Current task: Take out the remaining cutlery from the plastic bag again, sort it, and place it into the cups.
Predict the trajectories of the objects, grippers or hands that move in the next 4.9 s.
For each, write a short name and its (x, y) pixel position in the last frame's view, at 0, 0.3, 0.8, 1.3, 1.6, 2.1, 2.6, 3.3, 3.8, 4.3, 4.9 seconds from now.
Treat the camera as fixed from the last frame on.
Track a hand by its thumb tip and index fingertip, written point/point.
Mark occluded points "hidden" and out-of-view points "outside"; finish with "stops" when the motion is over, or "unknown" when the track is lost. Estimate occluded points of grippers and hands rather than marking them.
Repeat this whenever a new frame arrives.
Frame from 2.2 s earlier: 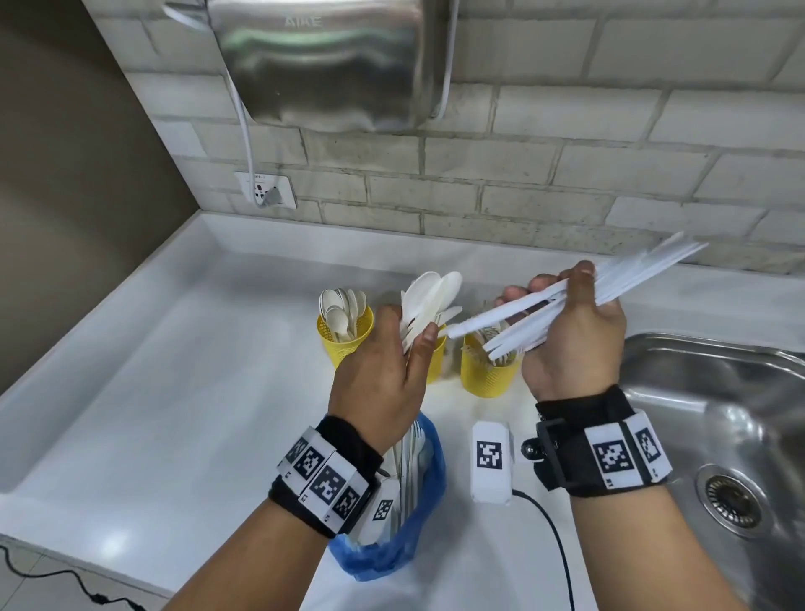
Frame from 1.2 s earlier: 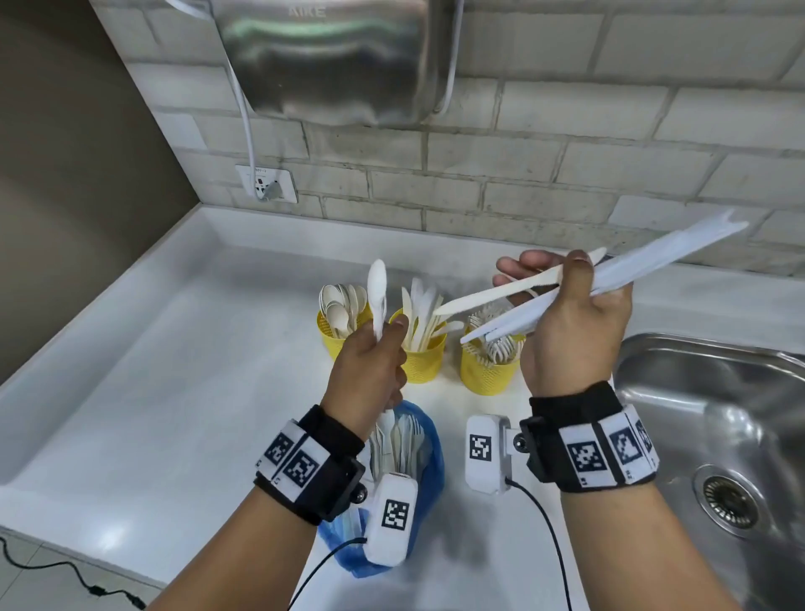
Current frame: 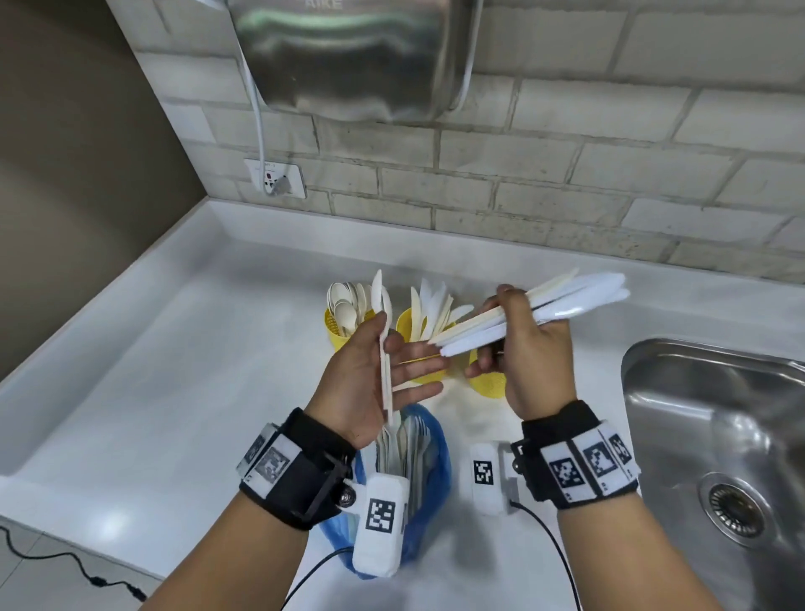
bunch of white plastic knives: (528, 312) (507, 295) (430, 305) (429, 316) stops
few white plastic spoons: (384, 340) (361, 309) (366, 309) (382, 306) (393, 310) (391, 307) (391, 271) (354, 313) stops
left hand: (388, 312)/(394, 353) (369, 320)/(383, 343) (354, 313)/(385, 327) (374, 317)/(398, 329) (375, 318)/(393, 351) (376, 316)/(401, 339) (350, 310)/(324, 281) (333, 322)/(322, 280) (373, 347)/(336, 268) (372, 343)/(326, 274) (370, 351)/(321, 276)
right hand: (498, 290)/(484, 316) (473, 283)/(468, 310) (406, 306)/(423, 316) (405, 272)/(407, 293) (409, 302)/(406, 304) (401, 288)/(393, 276) (412, 236)/(399, 233) (367, 305)/(356, 274) (405, 353)/(401, 344) (424, 359)/(419, 354) (425, 356)/(422, 360)

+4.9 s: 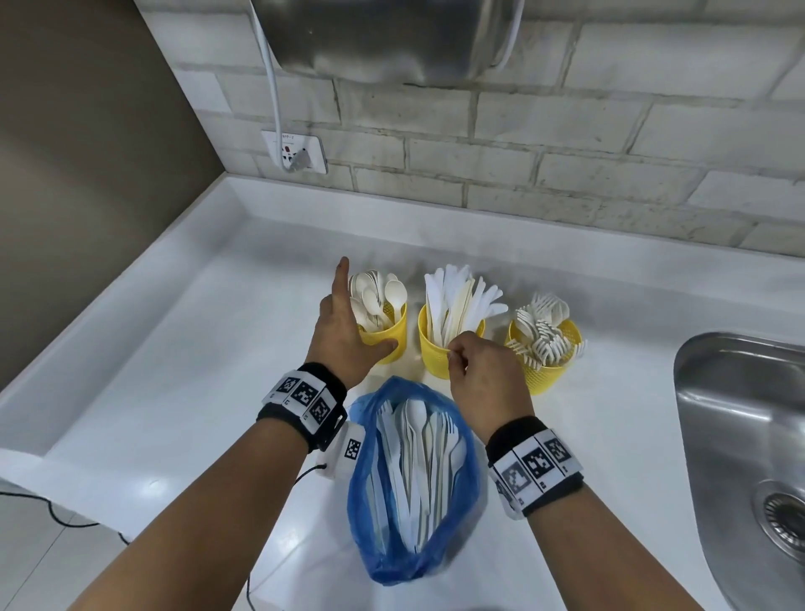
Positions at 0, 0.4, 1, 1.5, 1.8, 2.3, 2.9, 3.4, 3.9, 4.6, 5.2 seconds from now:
bundle of mixed white plastic cutlery: (416, 470) (416, 470) (416, 470) (404, 470) (402, 467) (401, 467) (392, 468) (393, 467) (400, 466) (411, 460) (399, 454)
blue plastic bag: (414, 480) (414, 480) (403, 487) (396, 487) (396, 487) (396, 487) (396, 487) (396, 487) (396, 487) (396, 487) (415, 493)
left hand: (394, 343)/(341, 261) (417, 404)/(409, 387) (393, 510)/(367, 533) (403, 473)/(380, 496) (397, 486)/(388, 493) (410, 479)/(394, 493) (400, 481)/(407, 471) (391, 483)/(391, 479) (397, 500)/(402, 480) (414, 494)/(425, 474) (409, 473)/(406, 461)
right hand: (454, 351)/(450, 354) (453, 400)/(447, 403) (438, 486)/(454, 506) (413, 474)/(435, 475) (414, 492)/(430, 483) (412, 469)/(428, 479) (408, 474)/(418, 478) (410, 469)/(418, 479) (411, 469)/(417, 475) (426, 466)/(416, 469) (450, 471)/(449, 485)

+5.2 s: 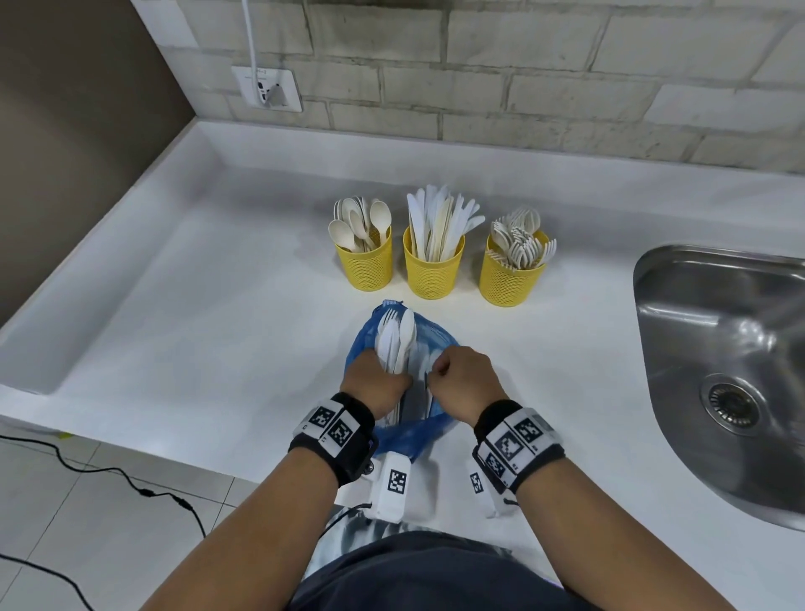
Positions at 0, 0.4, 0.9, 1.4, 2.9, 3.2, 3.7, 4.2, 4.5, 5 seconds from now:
bundle of mixed white plastic cutlery: (394, 358) (406, 351) (416, 357) (417, 363) (403, 367) (411, 367) (404, 363) (411, 345) (412, 344) (405, 363)
blue plastic bag: (410, 382) (411, 375) (422, 380) (422, 380) (422, 380) (433, 373) (436, 375) (436, 366) (438, 366) (433, 378)
left hand: (403, 376)/(400, 369) (413, 366)/(412, 369) (419, 370)/(425, 370) (419, 381)/(428, 370) (421, 379)/(424, 369) (422, 394)/(428, 384) (412, 391)/(415, 377) (428, 382)/(422, 355) (425, 380)/(432, 347) (414, 398)/(423, 375)
right hand: (439, 370)/(439, 382) (432, 367)/(435, 356) (428, 367)/(436, 349) (411, 370)/(428, 351) (448, 327)/(451, 317) (471, 313)/(461, 314) (462, 321)/(461, 333) (451, 325)/(456, 331) (454, 336)/(453, 333) (450, 317)/(445, 319)

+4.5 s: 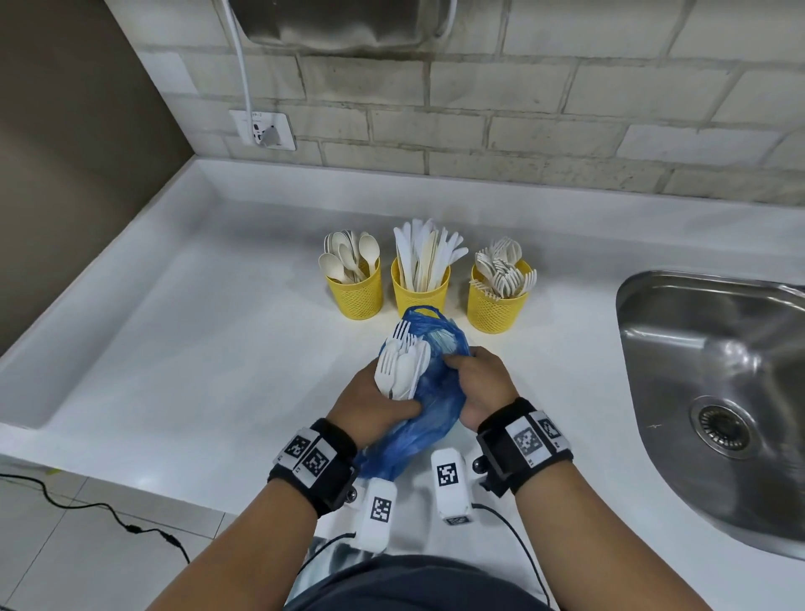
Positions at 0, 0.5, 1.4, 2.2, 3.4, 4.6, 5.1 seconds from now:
bundle of mixed white plastic cutlery: (400, 373) (393, 392) (383, 383) (349, 365) (351, 279) (402, 296) (398, 285)
blue plastic bag: (425, 396) (418, 407) (412, 410) (402, 402) (403, 402) (418, 400) (418, 400)
left hand: (413, 409)/(419, 376) (403, 427)/(411, 404) (386, 413)/(392, 390) (373, 391)/(372, 376) (391, 295)/(392, 286) (440, 312)/(430, 286) unknown
right hand: (442, 364)/(441, 361) (437, 346)/(432, 348) (461, 352)/(451, 356) (446, 360)/(433, 354) (403, 368)/(407, 338) (406, 294)/(378, 277) (430, 291)/(422, 266)

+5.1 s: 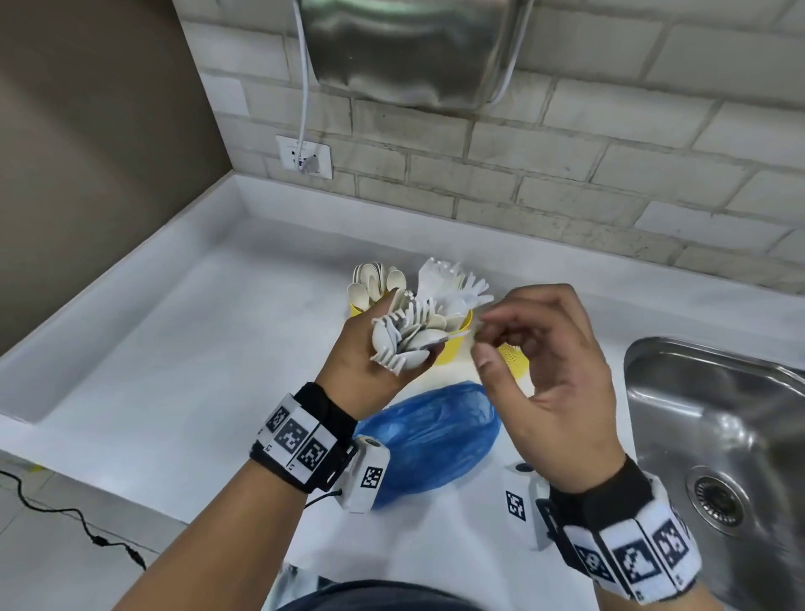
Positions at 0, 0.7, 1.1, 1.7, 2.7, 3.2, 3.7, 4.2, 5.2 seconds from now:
bundle of mixed white plastic cutlery: (438, 328) (434, 313) (428, 308) (436, 308) (452, 303) (454, 297) (453, 300) (458, 306) (456, 309)
bunch of white and cream plastic knives: hidden (478, 304) (561, 284) (531, 284) (549, 280) (631, 243) (582, 257) (561, 259) (624, 272)
right hand: (482, 343)/(482, 320) (488, 302)/(493, 303) (618, 250)/(607, 251) (491, 282)/(500, 289) (525, 268)/(512, 275) (621, 231)/(592, 256) (523, 265)/(527, 267) (511, 270)/(515, 279) (640, 246)/(611, 257)

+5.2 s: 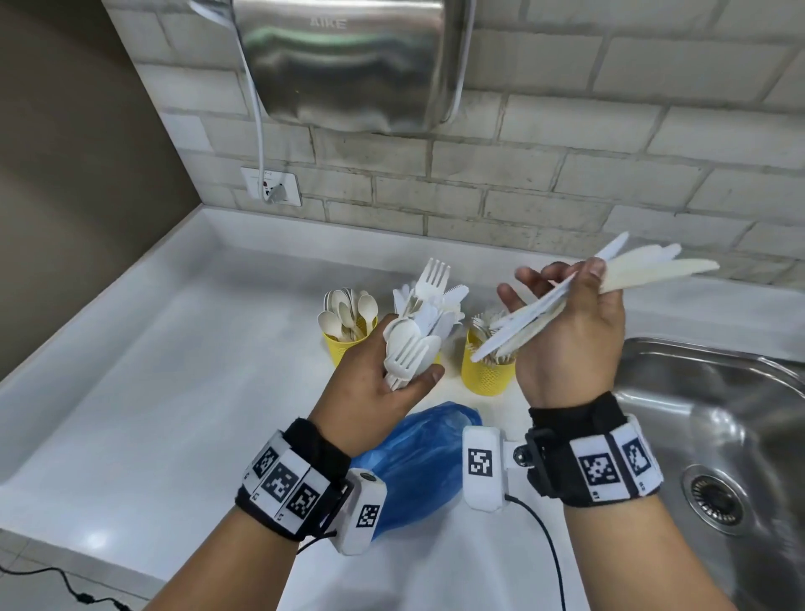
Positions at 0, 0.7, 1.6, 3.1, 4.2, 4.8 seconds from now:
bundle of mixed white plastic cutlery: (416, 336) (400, 345) (413, 341) (401, 336) (409, 354) (413, 357)
bunch of white and cream plastic knives: (579, 287) (518, 322) (556, 286) (479, 264) (527, 256) (522, 248)
left hand: (440, 365)/(428, 340) (438, 368)/(441, 359) (432, 352)/(420, 332) (430, 365)/(425, 368) (444, 389)/(421, 391) (444, 396)/(425, 398)
right hand: (591, 260)/(564, 273) (459, 304)/(469, 341) (494, 286)/(500, 312) (426, 289)/(425, 281) (463, 280)/(473, 298) (465, 277)/(482, 314)

